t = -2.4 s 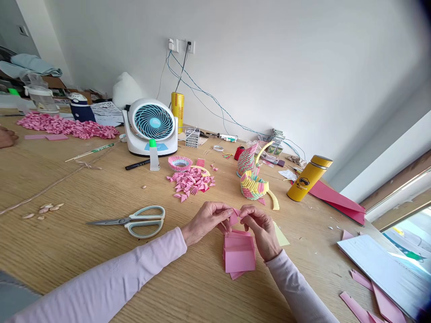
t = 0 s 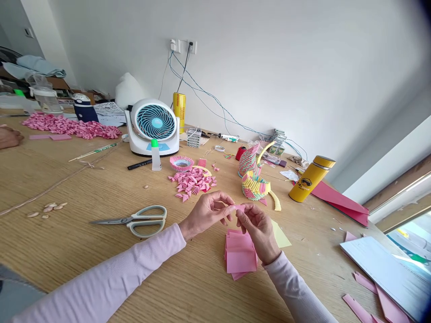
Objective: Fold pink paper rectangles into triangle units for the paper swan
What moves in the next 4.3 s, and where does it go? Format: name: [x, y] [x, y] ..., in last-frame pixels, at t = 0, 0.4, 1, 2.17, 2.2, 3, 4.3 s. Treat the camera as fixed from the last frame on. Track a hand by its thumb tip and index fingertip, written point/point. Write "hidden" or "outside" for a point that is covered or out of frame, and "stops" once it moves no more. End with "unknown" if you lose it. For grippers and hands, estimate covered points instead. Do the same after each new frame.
small folded pink paper piece: [239, 209] [239, 206] [236, 204] [233, 202] [233, 202] [235, 212] [234, 219]
left hand: [238, 209]/[234, 207] [235, 205]/[231, 203] [234, 204]/[230, 201] [230, 201]/[232, 204] [230, 201]/[231, 203] [235, 208]/[235, 209] [238, 213]/[238, 218]

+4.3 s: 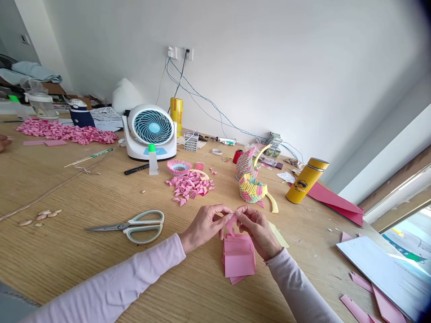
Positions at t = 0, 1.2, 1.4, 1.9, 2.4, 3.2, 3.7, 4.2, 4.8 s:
small folded pink paper piece: [231, 223] [230, 221] [229, 220] [231, 219] [230, 217] [233, 215] stops
left hand: [235, 216]/[235, 221] [231, 214]/[232, 218] [231, 214]/[231, 218] [233, 214]/[232, 216] [234, 212]/[232, 215] [232, 206]/[233, 213] stops

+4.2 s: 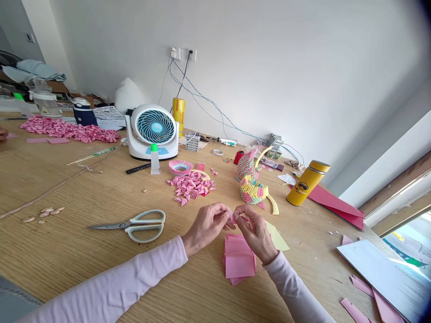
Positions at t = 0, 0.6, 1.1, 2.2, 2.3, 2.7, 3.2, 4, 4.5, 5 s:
small folded pink paper piece: [231, 216] [232, 215] [231, 210] [234, 215] [234, 215] [234, 214] [233, 216] [229, 207] stops
left hand: [234, 213]/[234, 218] [233, 210]/[233, 215] [233, 208]/[226, 210] [236, 213]/[235, 217] [235, 212]/[234, 217] [234, 212]/[234, 216] [235, 212]/[234, 217] [233, 209]/[232, 210] stops
right hand: [236, 214]/[235, 221] [238, 212]/[235, 218] [238, 210]/[238, 209] [236, 215]/[236, 213] [236, 214]/[236, 213] [241, 209]/[233, 215] [240, 212]/[234, 214] [237, 210]/[236, 219] [234, 213]/[235, 212] [234, 220]/[230, 217]

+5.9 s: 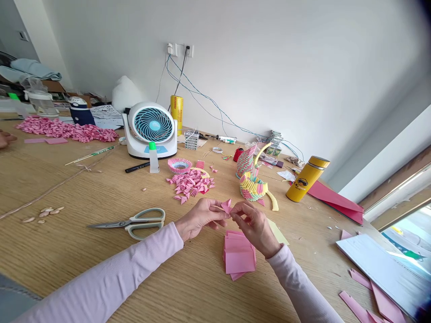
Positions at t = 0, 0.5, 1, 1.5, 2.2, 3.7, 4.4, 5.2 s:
small folded pink paper piece: [226, 207] [227, 208] [228, 209] [228, 214] [224, 208] [226, 213] [231, 215] [227, 210]
left hand: [234, 216]/[231, 212] [233, 216]/[231, 210] [233, 217]/[230, 210] [236, 220]/[233, 215] [233, 206]/[228, 207] [232, 206]/[231, 211] [235, 210]/[233, 212] [234, 213]/[234, 213]
right hand: [233, 214]/[232, 218] [231, 214]/[234, 213] [233, 212]/[235, 209] [237, 218]/[232, 208] [230, 210]/[228, 211] [233, 210]/[232, 213] stops

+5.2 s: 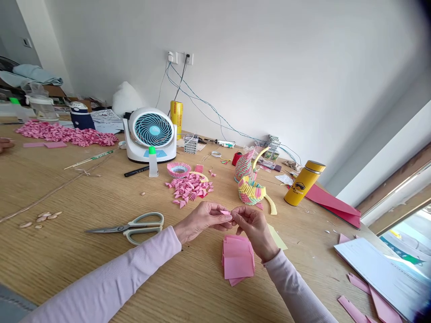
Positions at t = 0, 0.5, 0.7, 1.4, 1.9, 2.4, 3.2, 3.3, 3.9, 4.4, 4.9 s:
small folded pink paper piece: [226, 214] [227, 214] [227, 214] [232, 214] [230, 217] [230, 220] stops

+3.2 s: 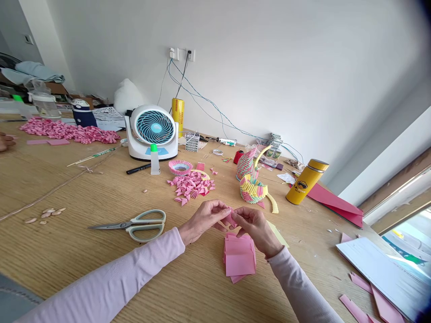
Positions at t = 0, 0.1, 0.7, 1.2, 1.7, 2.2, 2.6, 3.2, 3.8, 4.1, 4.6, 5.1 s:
small folded pink paper piece: [230, 218] [230, 219] [229, 219] [231, 221] [231, 219] [231, 216] [233, 206] [231, 210] [229, 214] stops
right hand: [231, 214]/[231, 222] [231, 214]/[231, 222] [230, 213]/[230, 223] [230, 214]/[230, 219] [235, 215]/[232, 216] [235, 211]/[231, 210] [236, 209]/[241, 199] [234, 210]/[232, 209] [234, 212]/[225, 216] [233, 212]/[226, 224] [235, 217]/[226, 222] [234, 212]/[225, 208]

